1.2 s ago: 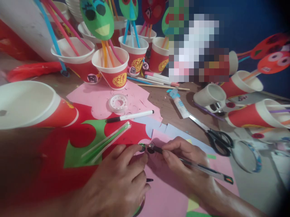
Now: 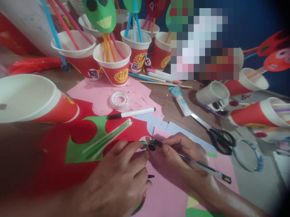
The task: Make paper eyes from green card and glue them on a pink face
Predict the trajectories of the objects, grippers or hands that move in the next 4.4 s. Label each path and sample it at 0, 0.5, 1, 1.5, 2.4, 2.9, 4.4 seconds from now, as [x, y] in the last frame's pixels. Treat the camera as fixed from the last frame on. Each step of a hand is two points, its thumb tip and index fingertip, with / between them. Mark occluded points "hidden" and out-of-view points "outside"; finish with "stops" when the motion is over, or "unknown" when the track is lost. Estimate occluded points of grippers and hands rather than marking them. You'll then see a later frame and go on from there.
black gel pen: [190, 160] [190, 163] [190, 164] [188, 164] [188, 165] [186, 165] [208, 139]
left hand: [150, 179]/[141, 182] [150, 182]/[142, 181] [150, 182]/[141, 180] [148, 182]/[142, 179] [149, 183]/[142, 182] [147, 183]/[141, 182] [156, 180]/[150, 181]
right hand: [163, 144]/[164, 152] [162, 149]/[162, 152] [162, 149]/[163, 153] [160, 149]/[161, 153] [160, 151]/[160, 153] [159, 151]/[157, 152] [188, 127]/[190, 123]

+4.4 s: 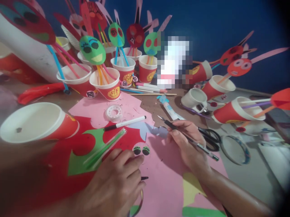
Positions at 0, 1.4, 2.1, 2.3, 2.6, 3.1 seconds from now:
black gel pen: [188, 139] [187, 143] [190, 171] [185, 170] [178, 174] [181, 192]
black pen cap: [144, 178] [137, 161] [132, 156] [133, 158] [137, 165] [138, 181]
left hand: [148, 179]/[145, 182] [136, 164]/[139, 164] [135, 159]/[138, 162] [135, 160]/[140, 162] [140, 170]/[145, 169] [146, 194]/[146, 176]
right hand: [172, 130]/[174, 127] [165, 134]/[168, 133] [181, 158]/[174, 166] [176, 156]/[174, 167] [165, 163]/[167, 171] [167, 174]/[170, 184]

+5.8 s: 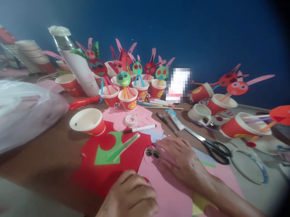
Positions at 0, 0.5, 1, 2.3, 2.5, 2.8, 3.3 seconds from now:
pink paper face with eyes: [152, 156] [153, 152] [159, 144] [168, 137] [163, 142] [162, 142] [160, 143]
right hand: [161, 156]/[157, 146] [157, 155]/[149, 144] [162, 148]/[156, 137] [169, 143]/[168, 127] [164, 146]/[161, 133] [163, 148]/[160, 134] [167, 151]/[162, 149]

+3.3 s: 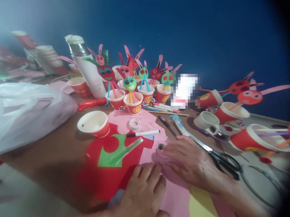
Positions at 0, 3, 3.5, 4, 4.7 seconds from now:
right hand: [169, 159]/[164, 156] [174, 151]/[173, 157] [172, 152]/[173, 157] [178, 149]/[176, 155] [177, 148]/[172, 149]

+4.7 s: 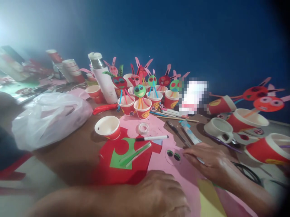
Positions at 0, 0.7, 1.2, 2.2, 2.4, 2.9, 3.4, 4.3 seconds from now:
green card scrap: [124, 155] [129, 154] [131, 156] [128, 140] [143, 140] [165, 133] [163, 138] [142, 121]
white marker with black cap: [152, 138] [152, 138] [149, 137] [160, 127] [157, 126] [162, 127] stops
black-handled scissors: [242, 170] [242, 170] [242, 170] [242, 170] [242, 170] [242, 170] [235, 164] [224, 155]
left hand: [187, 213]/[180, 216] [127, 142]/[133, 138] [128, 141]/[132, 141] [120, 143]/[123, 145] [137, 141]/[138, 144] [150, 132]/[150, 132] [163, 152]/[158, 153] [155, 131]/[152, 128]
right hand: [187, 153]/[182, 155] [185, 154]/[181, 156] [161, 137]/[154, 135] [165, 129]/[166, 132] [163, 128]/[164, 129] [183, 134]/[162, 126] [170, 131]/[168, 135] [226, 152]/[222, 151]

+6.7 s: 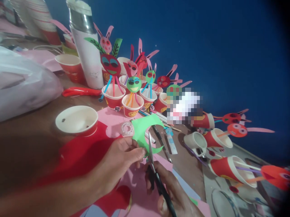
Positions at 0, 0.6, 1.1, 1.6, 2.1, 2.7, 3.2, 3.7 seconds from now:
left hand: [148, 150]/[145, 155] [147, 150]/[143, 152] [146, 149]/[142, 152] [146, 149]/[141, 153] [146, 146]/[142, 149] [143, 147]/[139, 150] [142, 147]/[140, 149] [139, 142]/[135, 150]
right hand: [160, 207]/[142, 169] [160, 207]/[143, 177] [158, 201]/[143, 171] [155, 198]/[143, 174] [152, 198]/[143, 175] [152, 198]/[143, 177] [153, 201]/[143, 181] [154, 199]/[145, 177]

